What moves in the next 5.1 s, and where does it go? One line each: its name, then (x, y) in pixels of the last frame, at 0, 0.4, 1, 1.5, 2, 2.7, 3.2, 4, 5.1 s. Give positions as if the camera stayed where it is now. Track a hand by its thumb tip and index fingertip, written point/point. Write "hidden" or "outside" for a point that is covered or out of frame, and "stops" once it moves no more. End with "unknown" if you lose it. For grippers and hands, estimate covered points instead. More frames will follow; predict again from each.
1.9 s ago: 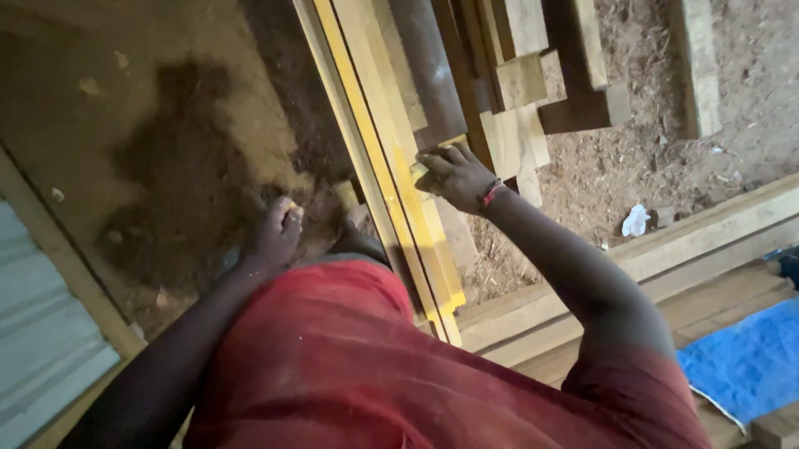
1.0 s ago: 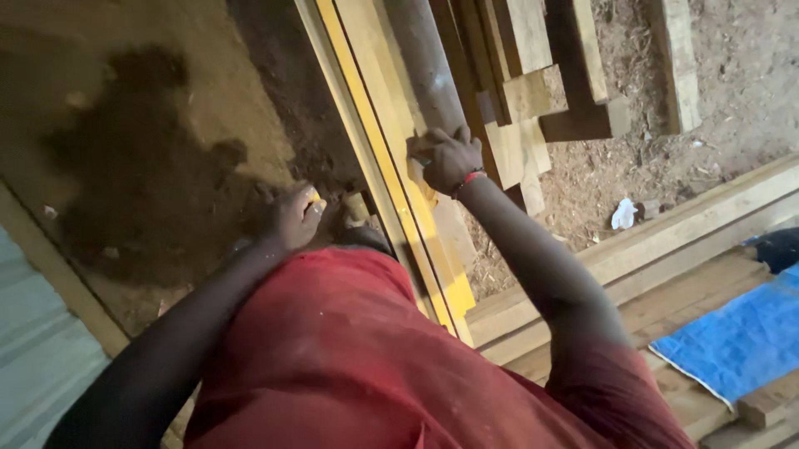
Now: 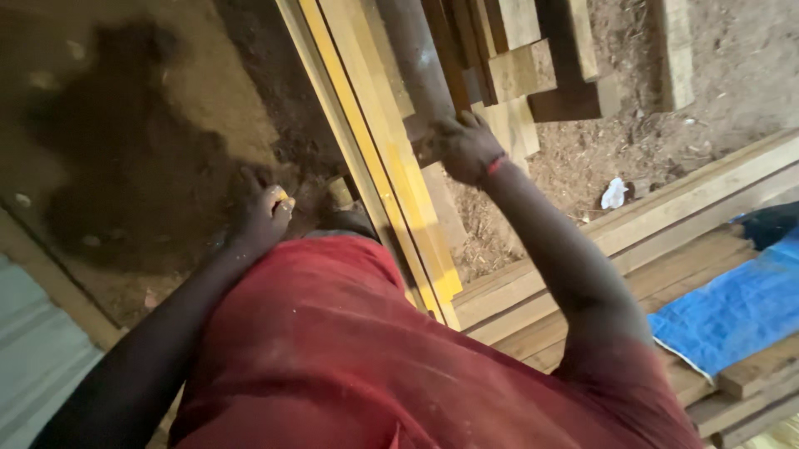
flat metal putty scraper: (437, 137) (402, 111) (394, 94) (389, 85) (396, 89) (411, 116) (400, 95) (391, 105) (380, 108)
lump of yellow putty: (287, 202) (273, 196) (259, 208) (276, 212) (277, 201) (287, 201) (278, 195) (285, 182) (274, 194)
left hand: (289, 201)/(283, 204) (280, 198)/(274, 202) (266, 209)/(259, 213) (280, 211)/(272, 215) (283, 205)/(278, 212) (295, 202)/(286, 204) (291, 196)/(283, 186) (291, 183)/(284, 182) (279, 193)/(274, 193)
right hand: (443, 156)/(419, 155) (412, 146)/(398, 122) (409, 110)/(397, 108) (385, 87)/(378, 78) (402, 98)/(382, 85) (410, 143)/(402, 135) (416, 107)/(395, 93) (386, 108)/(390, 82) (386, 127)/(380, 103)

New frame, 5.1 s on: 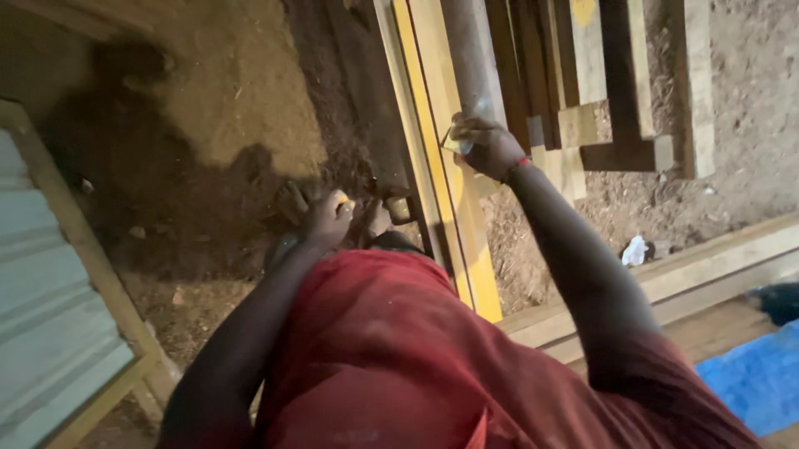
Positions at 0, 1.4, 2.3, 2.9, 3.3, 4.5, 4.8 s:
flat metal putty scraper: (457, 140) (477, 230) (495, 291) (525, 249) (512, 224) (462, 76) (458, 84)
lump of yellow putty: (346, 205) (381, 175) hidden hidden hidden (420, 42) (425, 49)
left hand: (351, 204)/(345, 203) (383, 182)/(382, 180) (408, 253)/(419, 236) (461, 220)/(480, 204) (462, 174)/(475, 160) (413, 71)/(424, 31) (417, 77)/(429, 40)
right hand: (459, 157)/(457, 135) (469, 235)/(475, 229) (513, 300)/(498, 276) (538, 258)/(532, 240) (526, 227)/(518, 217) (463, 82)/(453, 77) (461, 101)/(449, 91)

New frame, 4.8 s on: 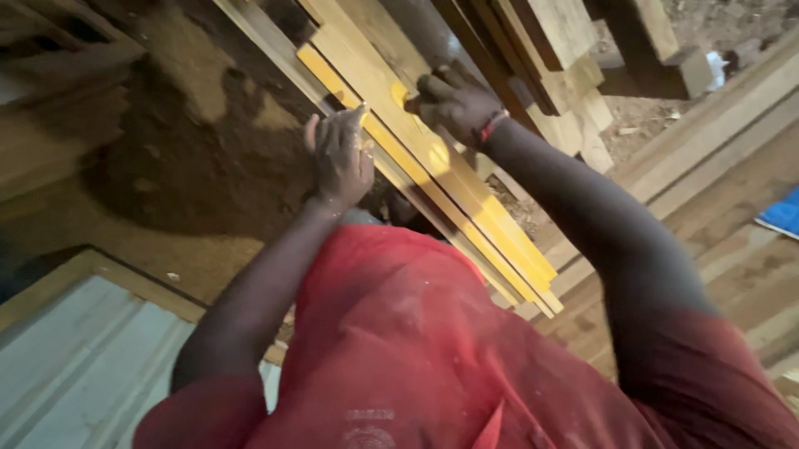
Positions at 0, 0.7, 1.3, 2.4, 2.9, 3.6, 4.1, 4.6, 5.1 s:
flat metal putty scraper: (417, 100) (395, 91) (411, 105) (495, 236) (460, 193) (427, 114) (380, 86) (432, 142) (372, 92)
lump of yellow putty: (363, 112) (372, 108) (352, 24) hidden (356, 116) (265, 71) (280, 75) (298, 125) (291, 129)
left hand: (371, 144)/(362, 104) (372, 127)/(372, 103) (352, 48)/(353, 15) (426, 137)/(433, 128) (360, 126)/(360, 103) (271, 82)/(266, 82) (284, 80)/(280, 77) (304, 135)/(295, 130) (298, 137)/(289, 133)
right hand: (429, 117)/(411, 111) (407, 99)/(392, 96) (420, 123)/(402, 118) (491, 249)/(499, 237) (476, 198)/(462, 180) (428, 136)/(432, 123) (374, 108)/(368, 102) (427, 177)/(430, 170) (377, 98)/(379, 97)

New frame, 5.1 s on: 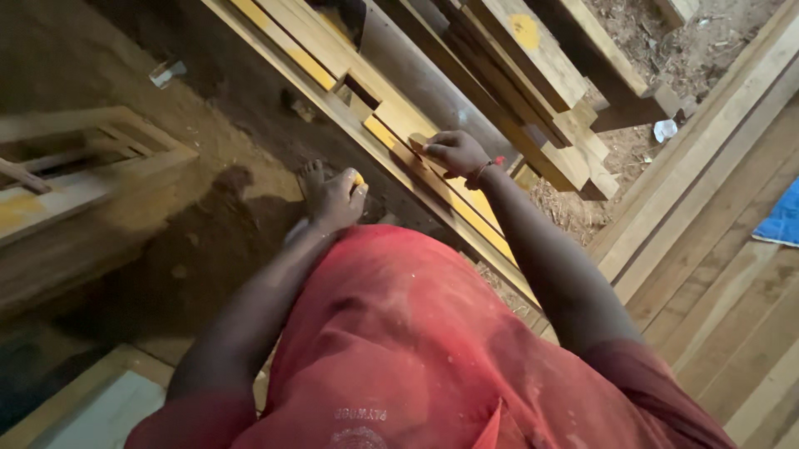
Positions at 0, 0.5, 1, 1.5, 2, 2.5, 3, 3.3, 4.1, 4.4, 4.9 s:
flat metal putty scraper: (422, 145) (432, 160) (468, 176) (429, 187) (445, 199) (415, 167) (440, 216) (443, 197) (398, 117) (400, 114) (381, 109)
lump of yellow putty: (358, 181) (347, 162) (357, 155) (366, 144) (377, 90) (376, 86) (382, 103) (386, 122) (330, 183) (318, 198) (328, 166)
left hand: (365, 187)/(357, 184) (353, 167)/(348, 165) (361, 160)/(357, 157) (364, 148)/(366, 145) (371, 93)/(371, 94) (368, 85)/(374, 85) (374, 106)/(378, 108) (381, 124)/(379, 120) (336, 176)/(333, 189) (325, 190)/(321, 206) (339, 160)/(327, 171)
right hand: (428, 147)/(426, 149) (438, 158)/(437, 162) (482, 166)/(463, 168) (414, 197)/(434, 184) (431, 202)/(450, 203) (412, 166)/(414, 179) (449, 212)/(440, 227) (460, 192)/(447, 184) (416, 135)/(396, 114) (423, 123)/(401, 114) (384, 130)/(381, 124)

